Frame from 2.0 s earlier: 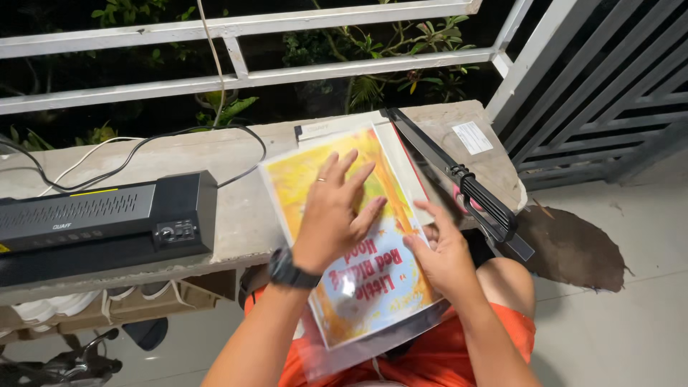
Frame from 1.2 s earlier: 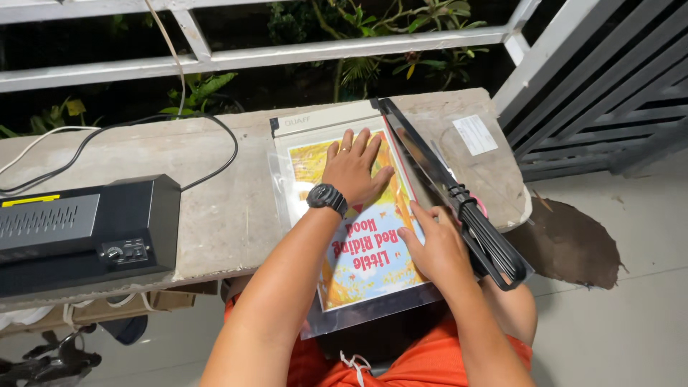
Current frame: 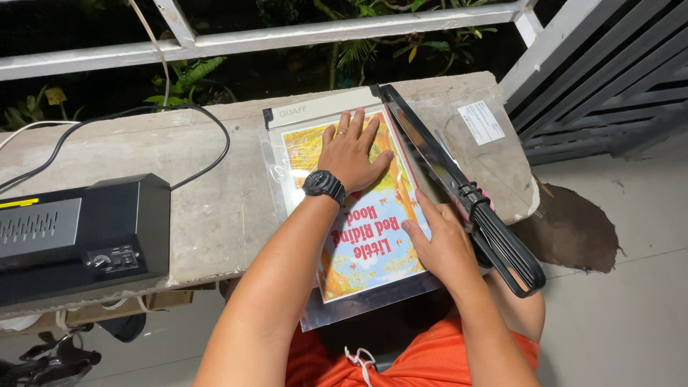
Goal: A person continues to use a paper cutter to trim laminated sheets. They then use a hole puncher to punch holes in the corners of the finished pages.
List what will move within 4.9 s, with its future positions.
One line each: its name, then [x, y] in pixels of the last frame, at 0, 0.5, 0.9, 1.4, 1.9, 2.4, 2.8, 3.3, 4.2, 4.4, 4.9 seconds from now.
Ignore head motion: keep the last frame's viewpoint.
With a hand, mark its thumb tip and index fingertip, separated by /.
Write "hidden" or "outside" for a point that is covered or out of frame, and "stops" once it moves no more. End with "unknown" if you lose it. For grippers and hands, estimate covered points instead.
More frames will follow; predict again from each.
paper cutter's black-handled blade arm: [469, 196] [469, 196] [469, 196] [469, 196] [468, 195] [481, 37] [475, 22] stops
right hand: [407, 225]/[418, 192] [405, 226]/[417, 192] [398, 220]/[412, 189] [396, 217]/[412, 187] [478, 243]/[496, 208] [489, 77]/[501, 44] [410, 190]/[405, 171] [394, 119]/[390, 113] [387, 107]/[386, 109] stops

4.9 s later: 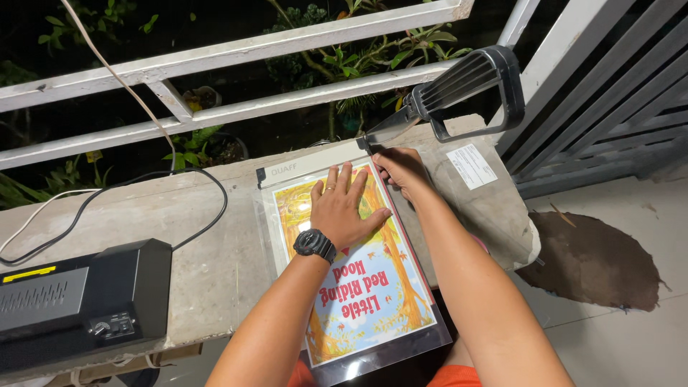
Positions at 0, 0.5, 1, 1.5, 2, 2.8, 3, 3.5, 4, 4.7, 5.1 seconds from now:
paper cutter's black-handled blade arm: [420, 102] [420, 102] [420, 102] [420, 102] [420, 102] [420, 102] [420, 102] [419, 101] [449, 224] [444, 232] [446, 278]
right hand: [376, 158]/[376, 159] [377, 157]/[377, 160] [417, 239]/[406, 229] [415, 254]/[408, 241] [414, 254]/[408, 241] [413, 253]/[407, 241] [412, 253]/[406, 242] [479, 142]/[479, 105] [463, 260]/[467, 228] [470, 272]/[473, 240] [468, 327]/[472, 301]

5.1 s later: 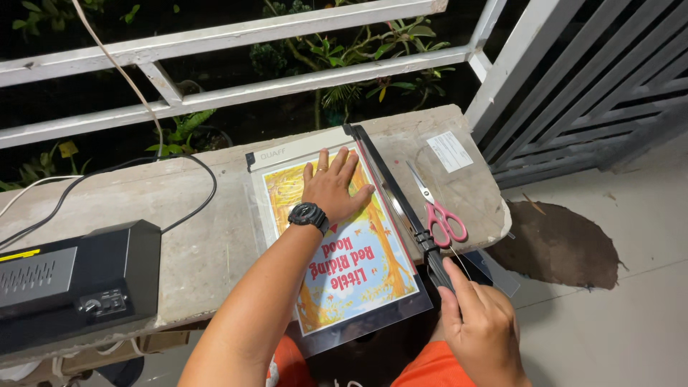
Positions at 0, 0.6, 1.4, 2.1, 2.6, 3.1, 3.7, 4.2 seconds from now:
laminated Little Red Riding Hood cover sheet: [332, 243] [333, 242] [331, 245] [325, 277] [318, 277] [308, 282] [251, 282] [266, 257]
paper cutter's black-handled blade arm: [426, 242] [421, 265] [427, 216] [425, 182] stops
left hand: [372, 186]/[356, 152] [373, 186]/[357, 152] [378, 196]/[356, 155] [352, 209]/[337, 180] [322, 242]/[345, 201] [308, 223]/[322, 209] [170, 240]/[176, 253] [186, 265]/[196, 262]
right hand: [445, 287]/[449, 262] [434, 310]/[440, 283] [452, 275]/[465, 243] [409, 315]/[418, 297] [406, 311]/[394, 301] [419, 297]/[399, 289] [365, 258]/[364, 256] [360, 245]/[361, 219]

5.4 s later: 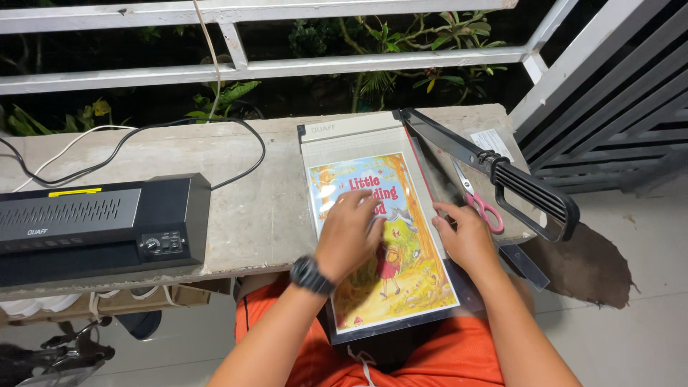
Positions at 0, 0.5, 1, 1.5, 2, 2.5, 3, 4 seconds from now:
laminated Little Red Riding Hood cover sheet: [378, 243] [375, 241] [370, 230] [370, 227] [369, 229] [369, 230] [375, 248] [354, 234]
left hand: [382, 218]/[380, 202] [411, 200]/[403, 173] [414, 191]/[396, 158] [413, 187]/[394, 155] [412, 189]/[393, 155] [412, 188]/[394, 156] [421, 225]/[420, 195] [409, 209]/[403, 195]
right hand: [438, 220]/[435, 206] [434, 226]/[435, 206] [398, 237]/[402, 214] [398, 235]/[402, 211] [398, 235]/[401, 211] [399, 235]/[402, 211] [444, 216]/[449, 197] [433, 297]/[435, 279]

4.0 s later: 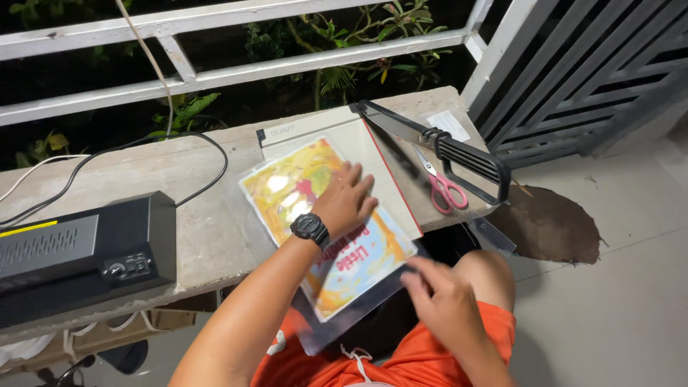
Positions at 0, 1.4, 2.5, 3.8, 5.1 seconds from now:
laminated Little Red Riding Hood cover sheet: [327, 231] [341, 211] [340, 211] [340, 214] [343, 219]
left hand: [376, 199]/[369, 186] [376, 184]/[358, 150] [374, 181]/[357, 150] [374, 183]/[354, 151] [289, 189]/[272, 178]
right hand: [407, 279]/[407, 262] [400, 198]/[395, 185] [408, 198]/[388, 183] [400, 218]/[400, 195] [396, 229]/[397, 204]

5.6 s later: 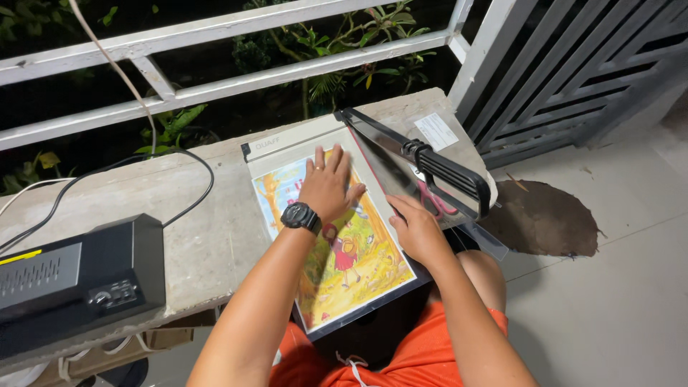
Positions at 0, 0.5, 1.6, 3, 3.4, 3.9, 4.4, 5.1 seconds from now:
left hand: [366, 185]/[347, 154] [361, 172]/[347, 145] stops
right hand: [392, 219]/[384, 199] [395, 216]/[391, 198] [393, 229]/[392, 206] [402, 225]/[404, 197] [402, 233]/[407, 201] stops

